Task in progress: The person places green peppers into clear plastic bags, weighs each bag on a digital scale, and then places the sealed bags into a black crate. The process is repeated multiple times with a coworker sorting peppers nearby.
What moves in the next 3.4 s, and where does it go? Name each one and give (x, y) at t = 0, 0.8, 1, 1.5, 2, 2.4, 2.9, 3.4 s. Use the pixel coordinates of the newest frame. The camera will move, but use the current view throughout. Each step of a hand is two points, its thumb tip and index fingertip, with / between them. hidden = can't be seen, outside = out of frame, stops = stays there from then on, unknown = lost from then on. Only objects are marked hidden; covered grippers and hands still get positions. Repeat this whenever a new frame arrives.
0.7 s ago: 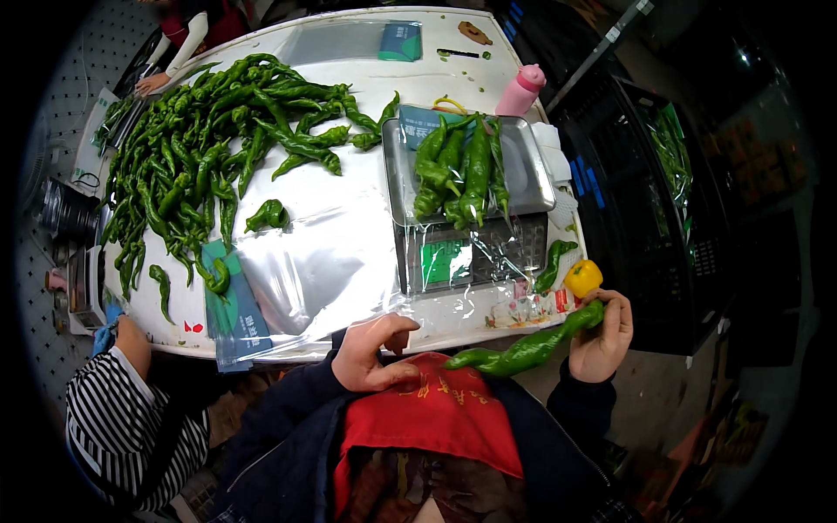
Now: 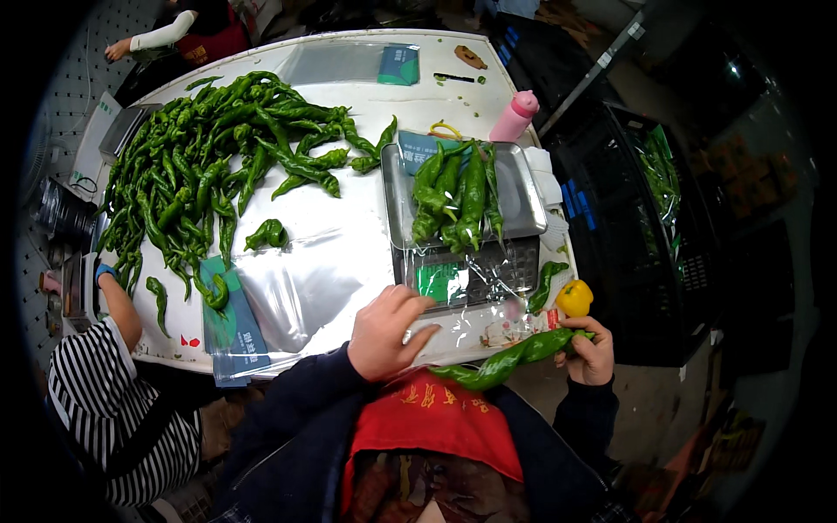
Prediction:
large twisted green pepper: (519, 356) (522, 303) (423, 271) (306, 202) (285, 204) stops
long tapered green pepper: (255, 169) (255, 169) (255, 169) (255, 169) (252, 170) (228, 202) (367, 238) (552, 372)
left hand: (433, 330)/(433, 310) (457, 334)/(460, 305) (424, 283)/(438, 261) (307, 198)/(297, 191) (251, 184)/(249, 189) (231, 243)/(236, 239) (291, 282)/(303, 266) (454, 341)/(456, 299)
right hand: (575, 337)/(565, 323) (573, 337)/(566, 308) (470, 331)/(471, 287) (509, 268)/(497, 262) (518, 267)/(507, 261) (496, 282)/(481, 277) (538, 287)/(486, 275) (610, 402)/(596, 374)

